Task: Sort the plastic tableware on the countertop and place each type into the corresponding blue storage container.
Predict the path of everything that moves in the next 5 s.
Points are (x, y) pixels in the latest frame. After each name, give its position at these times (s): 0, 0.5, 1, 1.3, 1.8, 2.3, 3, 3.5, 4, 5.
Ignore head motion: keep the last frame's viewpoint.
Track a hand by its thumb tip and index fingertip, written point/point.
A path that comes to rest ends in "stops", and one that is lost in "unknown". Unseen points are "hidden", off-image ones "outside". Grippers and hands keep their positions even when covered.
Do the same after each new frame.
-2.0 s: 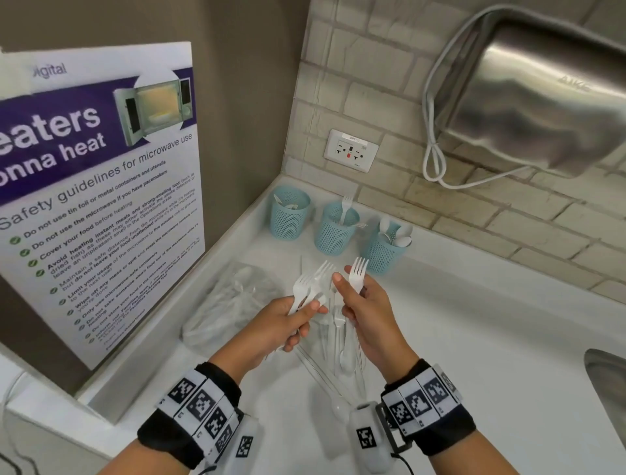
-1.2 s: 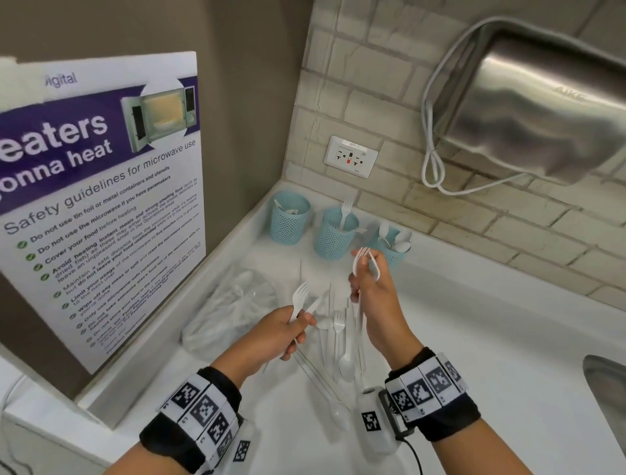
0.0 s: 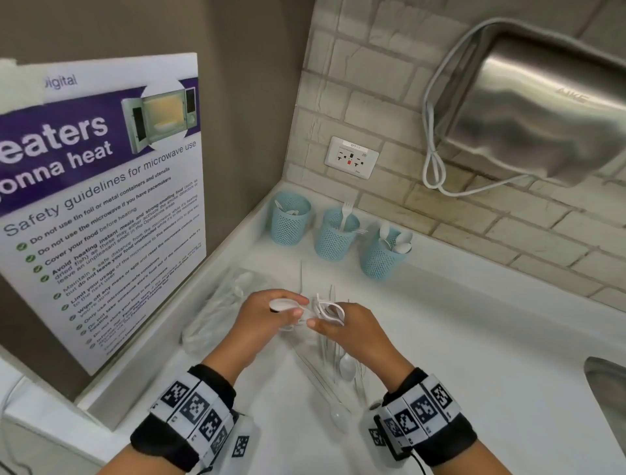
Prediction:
bunch of white plastic forks: (328, 313) (351, 288) (348, 279) (321, 279) (309, 282) (308, 283) (311, 284) (324, 283) (379, 217) (346, 216)
white plastic spoon: (287, 307) (314, 337) (316, 336) (323, 306) (320, 301) (418, 235) (399, 238) (399, 238) hidden hidden
left hand: (303, 309)/(307, 301) (320, 301)/(327, 316) (331, 311)/(334, 331) (326, 298)/(339, 310) (312, 291)/(325, 308) (302, 297)/(317, 273) (308, 300)/(308, 301) (316, 296)/(324, 318) (301, 299)/(314, 304) (294, 301)/(306, 304)
right hand: (307, 320)/(331, 331) (335, 282)/(331, 292) (329, 278)/(349, 250) (334, 274)/(332, 257) (338, 278)/(341, 285) (447, 234)/(451, 238) (362, 244)/(356, 237) (317, 290)/(312, 271) (387, 208)/(394, 203) (352, 217)/(373, 202)

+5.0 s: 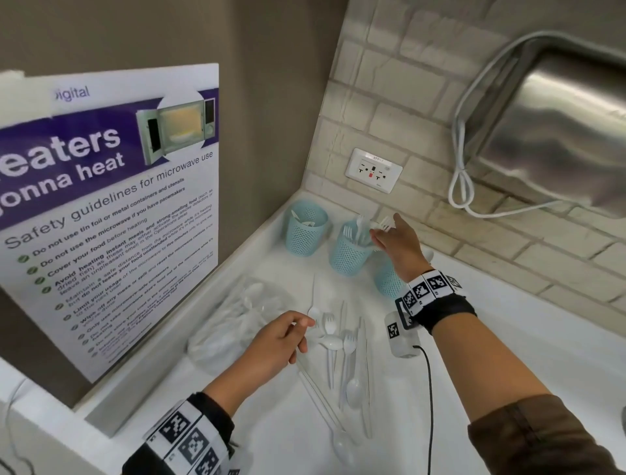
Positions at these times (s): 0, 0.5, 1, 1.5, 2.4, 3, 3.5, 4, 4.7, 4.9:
pair of white plastic knives: (364, 374) (364, 374) (353, 368) (342, 363) (318, 324) (303, 311) (349, 323) (389, 339) (409, 323) (406, 326)
white plastic spoon: (354, 379) (354, 379) hidden hidden hidden (328, 348) hidden hidden (301, 375) (300, 365)
white plastic fork: (348, 356) (348, 356) hidden hidden hidden hidden hidden (327, 321) (307, 322) (301, 317)
left hand: (303, 319)/(315, 323) (295, 317)/(307, 320) (303, 338)/(309, 341) (299, 337)/(306, 337) (341, 328)/(338, 352) (323, 314)/(327, 319) (338, 342)/(344, 343) (326, 340)/(330, 342) (315, 328)/(316, 339) (309, 318)/(316, 328)
right hand: (370, 232)/(393, 218) (345, 284)/(350, 265) (307, 393)/(336, 349) (332, 380)/(353, 354) (309, 372)/(317, 327) (316, 380)/(319, 354) (352, 298)/(347, 305) (379, 288)/(363, 296) (402, 295)/(397, 301) (395, 300)/(390, 309)

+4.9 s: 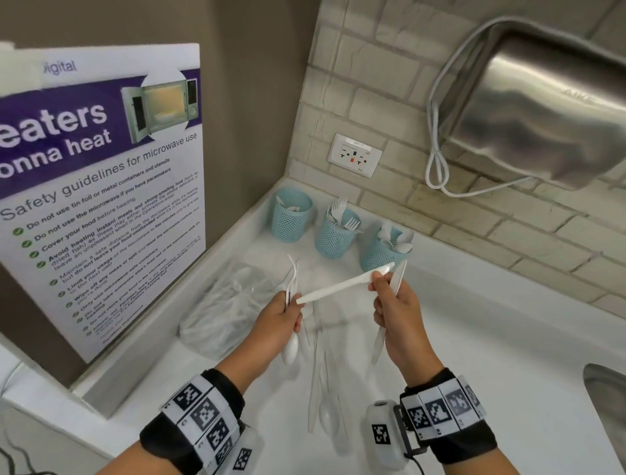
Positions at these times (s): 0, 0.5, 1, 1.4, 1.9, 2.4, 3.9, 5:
pair of white plastic knives: (387, 292) (366, 312) (328, 312) (344, 300) (334, 302) (405, 282) (403, 192) (317, 246)
white plastic spoon: (291, 341) (307, 337) (300, 341) (317, 276) (330, 286) (356, 284) (394, 235) (394, 235)
white plastic fork: (290, 297) (298, 298) (298, 302) (294, 293) (305, 302) (308, 291) (368, 204) hidden
left hand: (298, 295)/(305, 305) (307, 305)/(318, 307) (310, 299)/(318, 304) (304, 294)/(318, 301) (322, 294)/(328, 312) (314, 295)/(325, 307) (304, 299)/(315, 297) (286, 283)/(297, 291)
right hand: (377, 274)/(373, 282) (368, 274)/(358, 280) (315, 326)/(302, 302) (322, 305)/(323, 317) (312, 313)/(319, 331) (387, 255)/(378, 274) (399, 192)/(390, 188) (329, 216)/(320, 223)

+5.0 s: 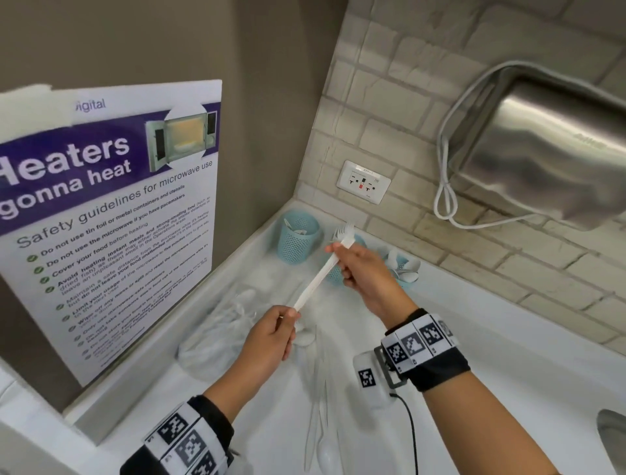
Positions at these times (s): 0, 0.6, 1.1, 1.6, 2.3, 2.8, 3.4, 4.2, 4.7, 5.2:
pair of white plastic knives: (323, 274) (317, 223) (296, 229) stops
white plastic spoon: (327, 443) (327, 443) (327, 443) (327, 443) (327, 444) (335, 377) (350, 340) (343, 320) (283, 278) (278, 274)
white plastic knife: (341, 448) (341, 448) (341, 448) (341, 448) (320, 389) (323, 356) (338, 350) (355, 329) (371, 237) (298, 229)
white plastic knife: hidden hidden hidden hidden hidden hidden (332, 355) (339, 349) (301, 306) (291, 303)
left hand: (290, 310)/(301, 318) (290, 316)/(299, 319) (284, 320)/(293, 321) (297, 366)/(300, 372) (312, 393)/(313, 381) (328, 365)/(312, 302) (318, 347)/(313, 366) (325, 335)/(326, 352) (276, 308)/(286, 319) (269, 308)/(282, 312)
right hand: (337, 244)/(328, 250) (332, 217)/(324, 214) (319, 261)/(314, 252) (327, 398)/(355, 385) (321, 409)/(325, 421) (322, 367)/(327, 386) (353, 334)/(355, 318) (354, 314)/(345, 319) (385, 237)/(375, 232) (324, 232)/(321, 226)

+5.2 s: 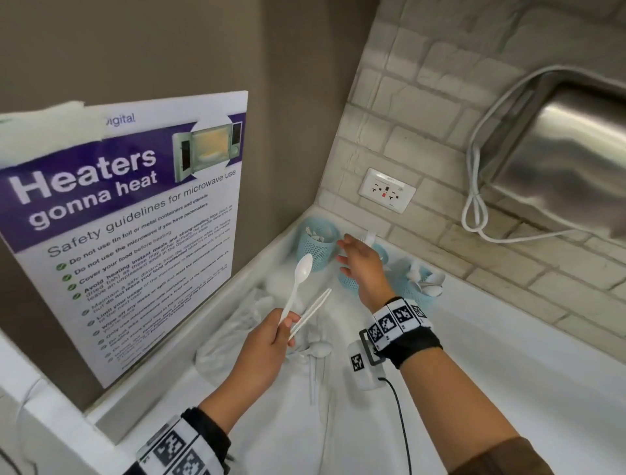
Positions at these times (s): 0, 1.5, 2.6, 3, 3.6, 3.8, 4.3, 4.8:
white plastic spoon: (296, 284) (333, 298) (307, 293) (381, 294) (440, 282) (436, 283) (426, 286) (426, 286)
white plastic knife: (309, 313) (331, 316) (326, 239) stops
left hand: (286, 317)/(300, 322) (317, 329)/(330, 336) (293, 319)/(312, 326) (321, 339)/(336, 346) (314, 341)/(324, 345) (315, 350)/(321, 351) (302, 343)/(305, 334) (295, 341)/(302, 333)
right hand: (345, 241)/(341, 235) (335, 321)/(333, 314) (333, 248)/(328, 252) (400, 281)/(394, 290) (452, 278)/(459, 273) (436, 280)/(440, 266) (293, 383)/(292, 310) (313, 376)/(308, 361)

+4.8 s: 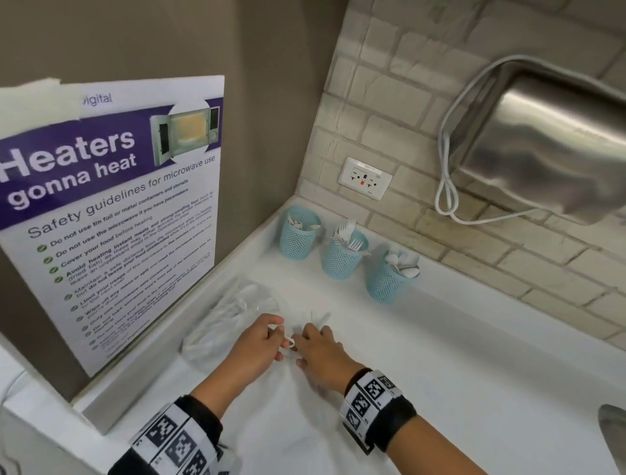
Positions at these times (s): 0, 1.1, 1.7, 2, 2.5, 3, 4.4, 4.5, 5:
white plastic spoon: hidden (326, 321) (314, 347) (310, 330) (304, 321) (297, 304) (315, 290) (319, 289) (330, 291)
white plastic fork: hidden (331, 317) (329, 304) (295, 290) (291, 295) (288, 295) (303, 289) (306, 289) (312, 292)
white plastic fork: hidden (278, 405) (278, 405) (278, 405) (279, 402) (320, 376) (329, 362) (331, 362) (332, 330)
white plastic spoon: hidden hidden hidden (266, 395) (266, 395) (266, 395) (329, 299) (333, 303) (336, 293)
left hand: (280, 324)/(287, 317) (316, 345)/(317, 354) (302, 319)/(301, 325) (277, 307)/(272, 321) (271, 308)/(268, 326) (269, 307)/(272, 320) (304, 318)/(304, 323) (305, 319)/(305, 323) (315, 325)/(309, 341)
right hand: (299, 359)/(294, 345) (317, 305)/(314, 311) (320, 335)/(321, 329) (341, 318)/(325, 324) (295, 379)/(308, 363) (316, 325)/(316, 330) (312, 302)/(314, 312) (321, 294)/(323, 305) (328, 289)/(332, 285)

